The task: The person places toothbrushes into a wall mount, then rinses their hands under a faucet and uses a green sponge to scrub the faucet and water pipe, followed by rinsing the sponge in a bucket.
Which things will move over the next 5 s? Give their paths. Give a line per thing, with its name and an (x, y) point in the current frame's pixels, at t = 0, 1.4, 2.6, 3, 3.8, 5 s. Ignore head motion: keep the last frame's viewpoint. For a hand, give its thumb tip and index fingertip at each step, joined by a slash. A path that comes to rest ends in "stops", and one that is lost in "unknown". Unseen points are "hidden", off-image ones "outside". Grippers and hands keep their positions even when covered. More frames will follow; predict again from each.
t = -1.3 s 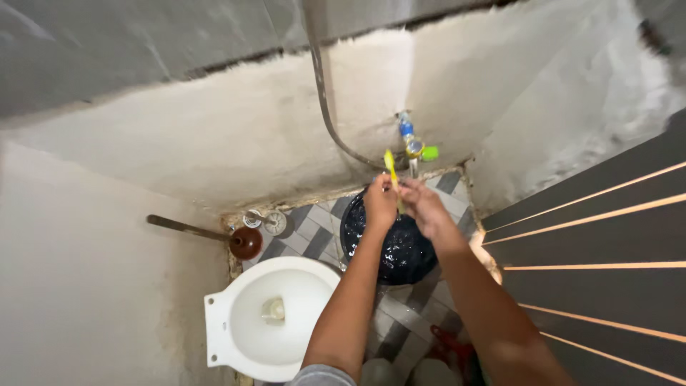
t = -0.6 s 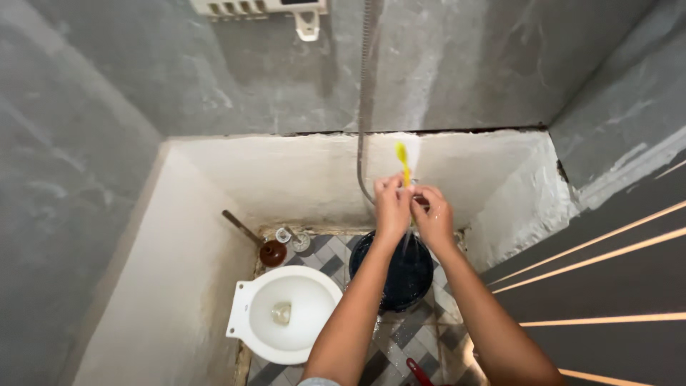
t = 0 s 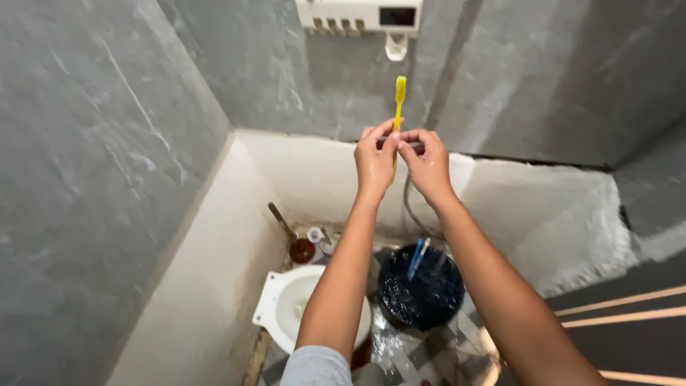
yellow toothbrush: (398, 122) (341, 63) (350, 73) (347, 78) (347, 78) hidden
white and blue toothbrush: (421, 255) (421, 255) (421, 255) (421, 255) (421, 255) (443, 301)
left hand: (396, 135)/(398, 119) (335, 79)/(338, 70) (346, 92)/(342, 80) (358, 136)/(357, 133) (438, 268)/(442, 268) (444, 301)/(446, 293)
right hand: (400, 144)/(403, 139) (338, 60)/(339, 63) (354, 84)/(357, 85) (386, 138)/(386, 138) (471, 279)/(466, 280) (456, 298)/(451, 295)

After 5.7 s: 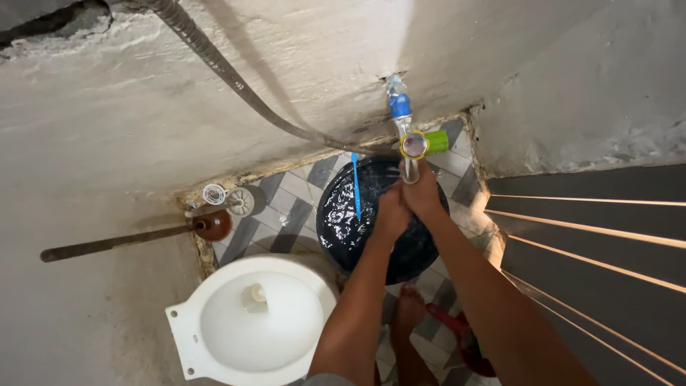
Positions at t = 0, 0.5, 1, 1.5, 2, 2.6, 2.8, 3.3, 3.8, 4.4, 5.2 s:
white and blue toothbrush: (397, 198) (398, 197) (414, 222) (401, 236) (414, 218) (402, 190) (391, 176) (382, 178) (377, 178) (369, 178) (395, 206)
left hand: (408, 193)/(409, 183) (402, 192)/(406, 180) (402, 180)/(407, 170) (401, 166)/(408, 163) (393, 174)/(400, 165) (376, 168)/(386, 166) (362, 165)/(370, 159) (371, 169)/(381, 169) (375, 171)/(378, 179) (361, 168)/(365, 179) (401, 210)/(395, 205)
right hand: (402, 163)/(406, 163) (400, 175)/(396, 176) (404, 168)/(400, 168) (413, 174)/(401, 171) (402, 173)/(400, 175) (395, 176)/(392, 183) (406, 179)/(405, 189) (383, 184)/(383, 177) (396, 182)/(398, 178) (405, 189)/(406, 190) (413, 210)/(409, 199)

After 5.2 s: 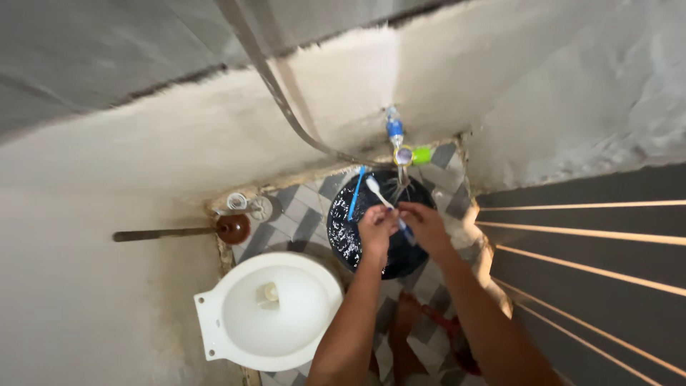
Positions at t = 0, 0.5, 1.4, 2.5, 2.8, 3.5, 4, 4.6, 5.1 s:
white and blue toothbrush: (391, 210) (377, 215) outside hidden hidden hidden hidden hidden hidden
left hand: (395, 213)/(391, 210) (384, 222)/(376, 213) outside unknown
right hand: (404, 214)/(402, 207) (378, 184)/(376, 160) outside unknown

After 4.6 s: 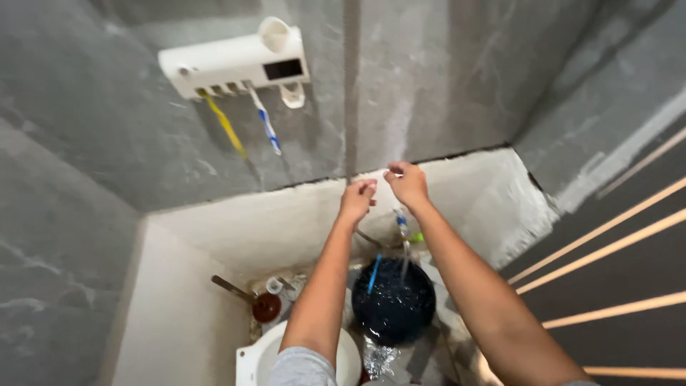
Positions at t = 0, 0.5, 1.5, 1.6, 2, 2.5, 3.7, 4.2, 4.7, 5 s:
light blue toothbrush: (374, 273) (385, 285) (398, 300) (399, 301) (418, 305) hidden (427, 289) (412, 296) (369, 267) (304, 246)
left hand: (374, 187)/(377, 183) (411, 257)/(415, 256) (395, 315)/(390, 307) (400, 318)/(390, 308) (418, 318)/(418, 312) (428, 302)/(429, 298) (427, 297)/(429, 296) (413, 297)/(410, 294) (370, 271)/(368, 264) (313, 254)/(309, 243)
right hand: (387, 173)/(392, 166) (449, 250)/(450, 246) (434, 297)/(431, 296) (435, 297)/(430, 297) (428, 302)/(427, 297) (427, 293)/(433, 293) (430, 291)/(429, 289) (427, 313)/(418, 297) (383, 284)/(381, 279) (320, 262)/(318, 253)

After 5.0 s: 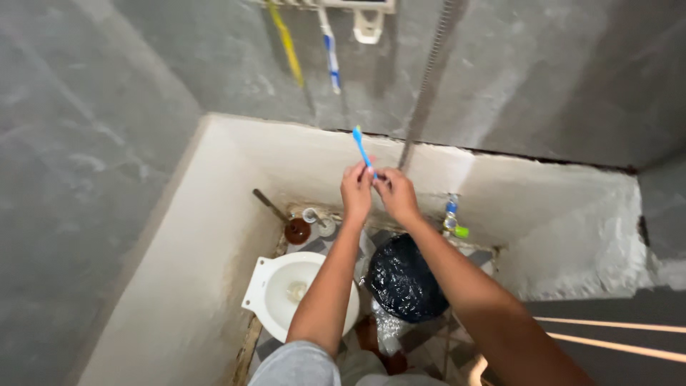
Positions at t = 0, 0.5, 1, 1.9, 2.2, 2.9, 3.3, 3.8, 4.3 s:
light blue toothbrush: (366, 157) (294, 57) (286, 43) (283, 33) (286, 31) (285, 33) (284, 27) stops
left hand: (370, 169)/(371, 158) (284, 70)/(275, 54) (274, 51)/(268, 41) (273, 36)/(268, 29) (274, 39)/(271, 35) (271, 36)/(268, 33) (270, 33)/(267, 25) (274, 32)/(272, 28) (265, 26)/(266, 24)
right hand: (374, 180)/(376, 172) (289, 76)/(292, 72) (278, 56)/(282, 53) (275, 41)/(281, 43) (279, 52)/(282, 45) (275, 42)/(279, 39) (272, 36)/(277, 38) (281, 45)/(282, 33) (279, 41)/(279, 26)

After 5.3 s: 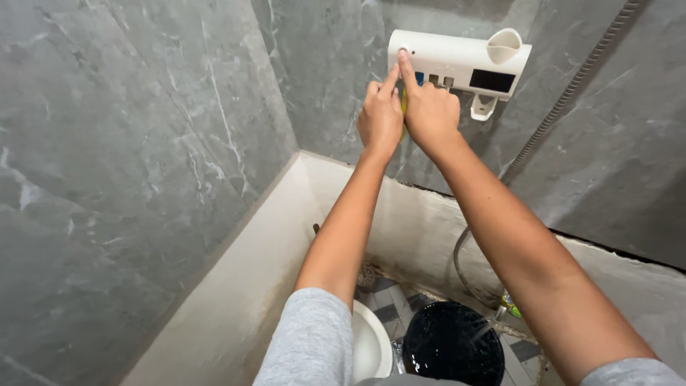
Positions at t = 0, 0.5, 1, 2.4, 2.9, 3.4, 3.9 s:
left hand: (396, 93)/(397, 67) (400, 100)/(400, 74) (409, 109)/(411, 82) (479, 261)/(494, 245) (506, 345)/(521, 331) outside/(457, 380) outside
right hand: (406, 95)/(403, 50) (406, 103)/(411, 54) (414, 113)/(420, 66) (513, 291)/(538, 252) outside/(575, 364) outside outside

